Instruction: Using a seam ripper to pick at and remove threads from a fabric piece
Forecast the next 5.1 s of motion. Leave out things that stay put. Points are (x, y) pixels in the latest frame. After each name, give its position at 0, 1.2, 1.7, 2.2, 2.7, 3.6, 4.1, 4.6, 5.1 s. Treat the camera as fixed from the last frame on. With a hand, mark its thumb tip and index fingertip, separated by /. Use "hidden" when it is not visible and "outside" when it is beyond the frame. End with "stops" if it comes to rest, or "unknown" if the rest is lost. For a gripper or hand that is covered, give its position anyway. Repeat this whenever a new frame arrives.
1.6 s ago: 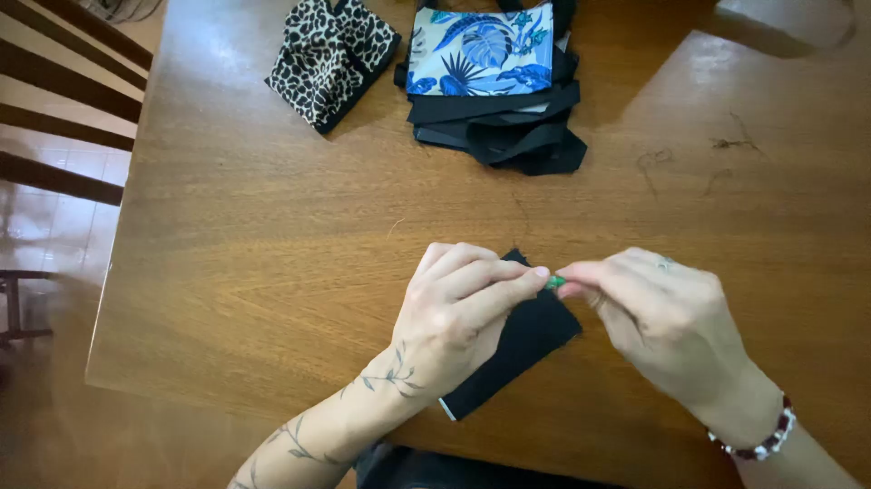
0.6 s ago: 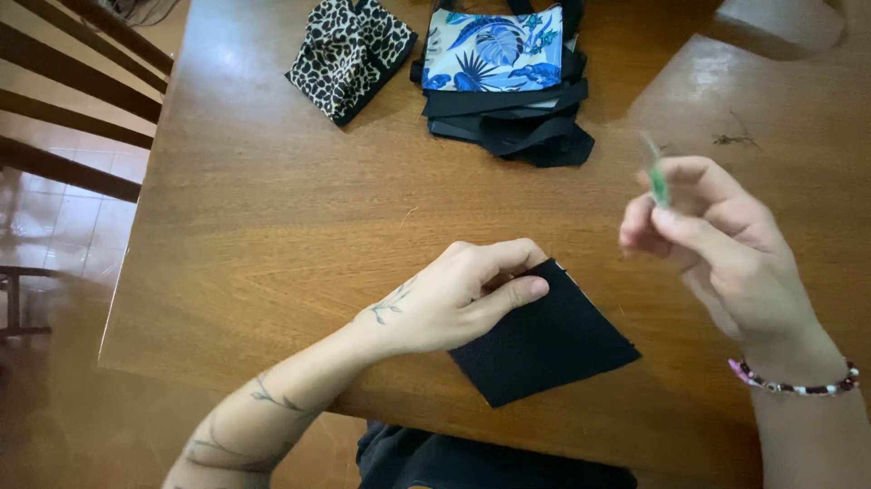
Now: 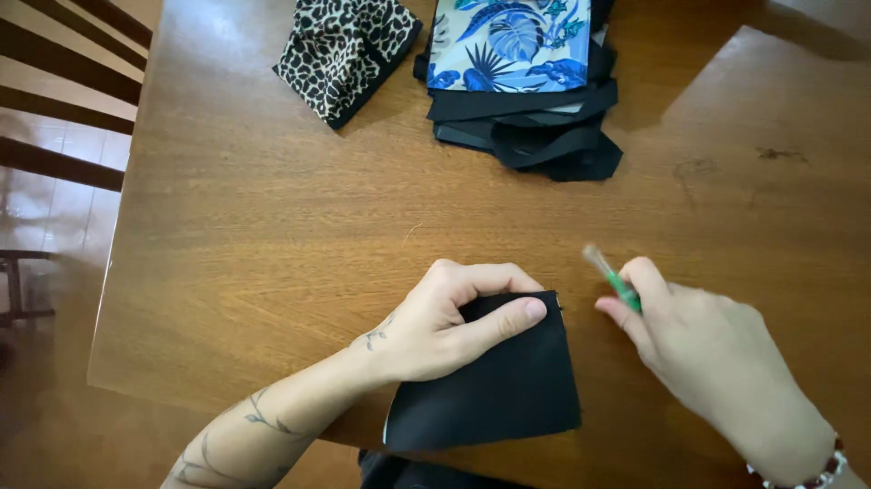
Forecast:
black and pale fern-print fabric piece: (497, 380) (493, 411) (499, 394) (503, 368) (501, 359) (506, 367) (535, 347) (524, 336) (523, 329)
left hand: (539, 308)/(549, 317) (560, 352)/(563, 361) (558, 328)/(565, 334) (533, 284)/(540, 292) (530, 286)/(538, 292) (544, 301)/(547, 305) (531, 292)/(547, 281) (521, 286)/(511, 277) (520, 294)/(488, 278)
right hand: (607, 311)/(646, 300) (643, 338)/(644, 363) (577, 328)/(634, 359) (764, 220)/(803, 255) (770, 177)/(828, 135) (707, 182)/(742, 150) (744, 197)/(764, 166) (487, 400)/(510, 314) (604, 349)/(601, 291)

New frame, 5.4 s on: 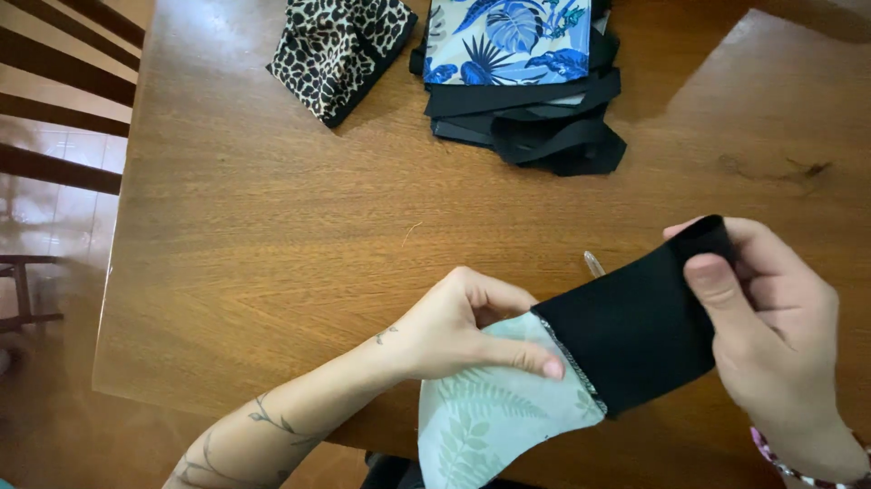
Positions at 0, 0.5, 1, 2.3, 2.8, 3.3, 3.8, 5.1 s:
black and pale fern-print fabric piece: (572, 364) (583, 370) (570, 345) (558, 375) (566, 410) (562, 411) (564, 415) (556, 396)
green seam ripper: (595, 266) (595, 266) hidden (593, 276) (655, 357) (651, 334) (651, 327) (622, 321)
left hand: (556, 370)/(557, 355) (558, 389)/(564, 384) (553, 373)/(516, 367) (549, 341)/(552, 341) (560, 370)/(549, 393) (562, 375)/(549, 392) (564, 377)/(557, 391) (558, 347)/(532, 375)
right hand: (690, 264)/(676, 238) (692, 255)/(717, 298) (615, 303)/(653, 223) (590, 310)/(602, 248) (672, 377)/(692, 350) (655, 354)/(676, 328) (650, 344)/(667, 321) (654, 328)/(645, 318)

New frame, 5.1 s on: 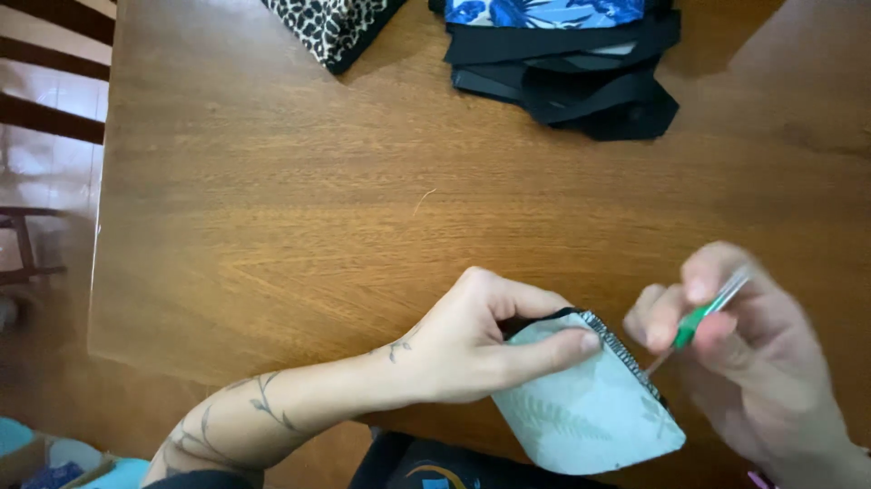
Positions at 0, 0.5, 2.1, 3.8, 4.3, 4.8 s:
black and pale fern-print fabric piece: (588, 397) (603, 398) (594, 412) (652, 382) (622, 324) (592, 375)
green seam ripper: (691, 325) (739, 340) (694, 333) outside (736, 427) (741, 367)
left hand: (593, 342)/(559, 369) (596, 357)/(603, 369) (595, 379)/(606, 377) (558, 418)/(563, 421) (548, 406)/(529, 414) (579, 367)/(604, 331)
right hand: (714, 327)/(697, 312) (738, 352)/(759, 322) (704, 337)/(697, 320) (736, 487)/(690, 393) (745, 393)/(720, 365) (664, 358)/(676, 363)

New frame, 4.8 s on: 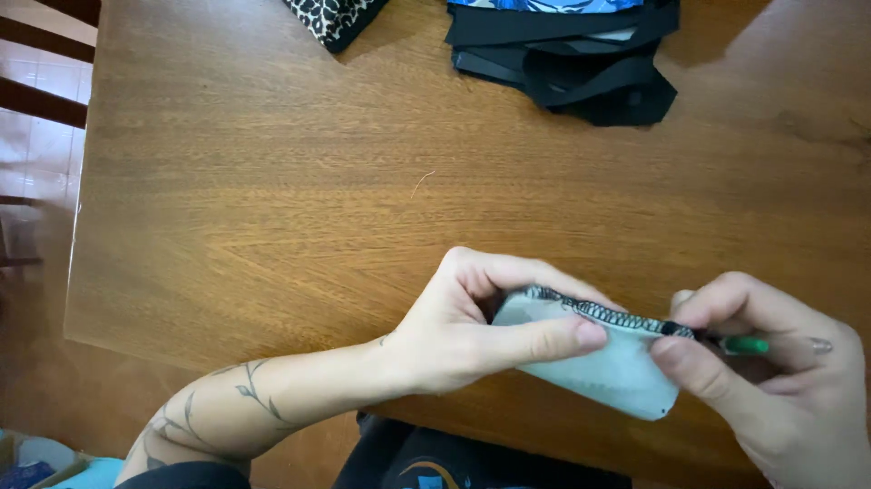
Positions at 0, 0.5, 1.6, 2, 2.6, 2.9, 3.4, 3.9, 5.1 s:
black and pale fern-print fabric piece: (599, 353) (613, 382) (613, 386) (614, 387) (618, 396) (616, 379) (607, 379) (608, 387) (618, 397)
green seam ripper: (746, 346) (773, 349) (727, 382) (729, 375) (665, 347) (779, 399) (771, 393) (756, 356) (729, 338)
left hand: (591, 339)/(614, 305) (597, 351)/(614, 350) (589, 355)/(620, 350) (592, 353)/(617, 351) (596, 365)/(622, 358) (592, 347)/(620, 334) (591, 359)/(627, 337) (592, 356)/(625, 346) (594, 370)/(626, 361)
right hand: (668, 339)/(680, 344) (822, 385)/(808, 371) (716, 407)/(751, 392) (714, 413)/(754, 385) (666, 378)/(701, 361) (736, 403)/(764, 397) (703, 379)/(689, 368) (709, 373)/(791, 338) (687, 352)/(759, 307)

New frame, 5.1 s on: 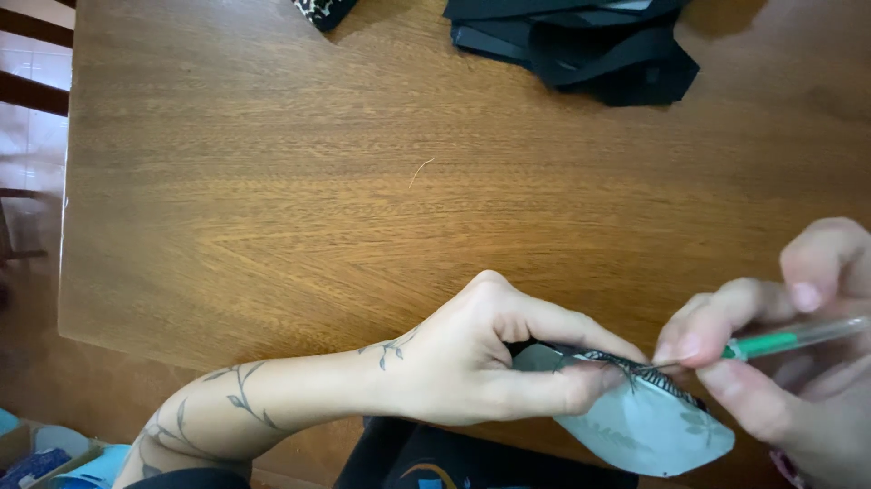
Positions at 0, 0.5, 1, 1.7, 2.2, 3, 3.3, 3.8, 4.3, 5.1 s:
black and pale fern-print fabric piece: (637, 412) (629, 406) (617, 400) (619, 388) (620, 387) (638, 371) (631, 369) (618, 375) (606, 377) (581, 357)
green seam ripper: (762, 345) (727, 316) hidden hidden outside (754, 420) (746, 424) (741, 394) (703, 347) (661, 301)
left hand: (611, 382)/(645, 371) (611, 368)/(592, 395) (610, 351)/(607, 376) (605, 347)/(601, 355) (599, 364)/(575, 373) (612, 334)/(642, 317) (611, 335)/(643, 323) (606, 333)/(639, 324) (604, 336)/(630, 322) (612, 316)/(629, 301)
right hand: (712, 359)/(798, 311) (694, 334)/(742, 302) (844, 358)/(798, 347) (652, 330)/(642, 328) (797, 227)/(808, 236) (739, 462)/(760, 410) (758, 486)/(757, 406) (734, 439)/(795, 406) (691, 391)/(737, 351) (670, 311)/(663, 269)

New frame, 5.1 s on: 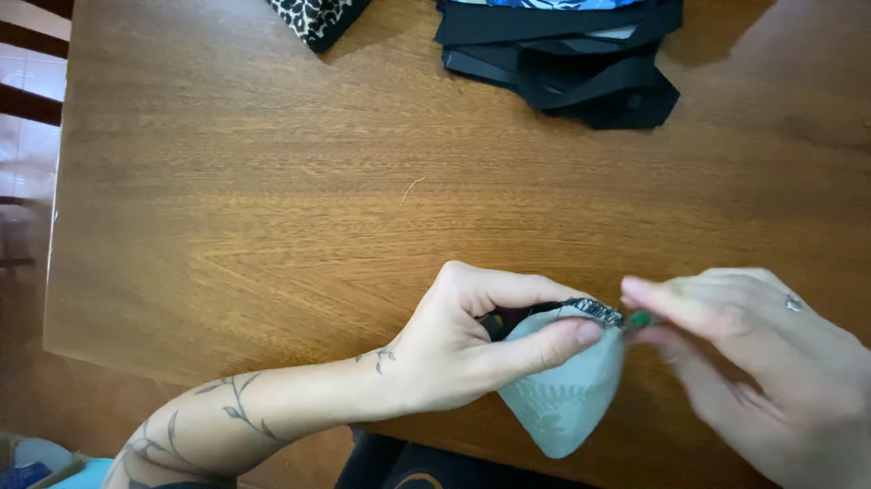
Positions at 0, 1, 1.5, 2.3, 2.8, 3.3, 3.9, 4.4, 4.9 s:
black and pale fern-print fabric piece: (561, 376) (570, 402) (581, 395) (573, 390) (578, 390) (568, 397) (555, 392) (533, 366) (559, 384)
green seam ripper: (640, 321) (679, 328) (679, 333) (679, 339) (684, 337) (690, 334) (681, 339) (775, 266) (802, 317)
left hand: (589, 336)/(607, 321) (595, 362)/(611, 338) (598, 349)/(614, 336) (596, 344)/(592, 349) (598, 342)/(608, 335) (602, 354)/(610, 346) (594, 341)/(578, 354) (567, 298)/(553, 316) (591, 327)/(592, 333)
right hand: (648, 330)/(640, 290) (633, 334)/(640, 342) (631, 343)/(634, 313) (646, 308)/(646, 314) (756, 217)/(737, 198) (635, 331)/(637, 343) (636, 337)/(630, 352) (701, 240)/(693, 251) (696, 278)/(705, 248)

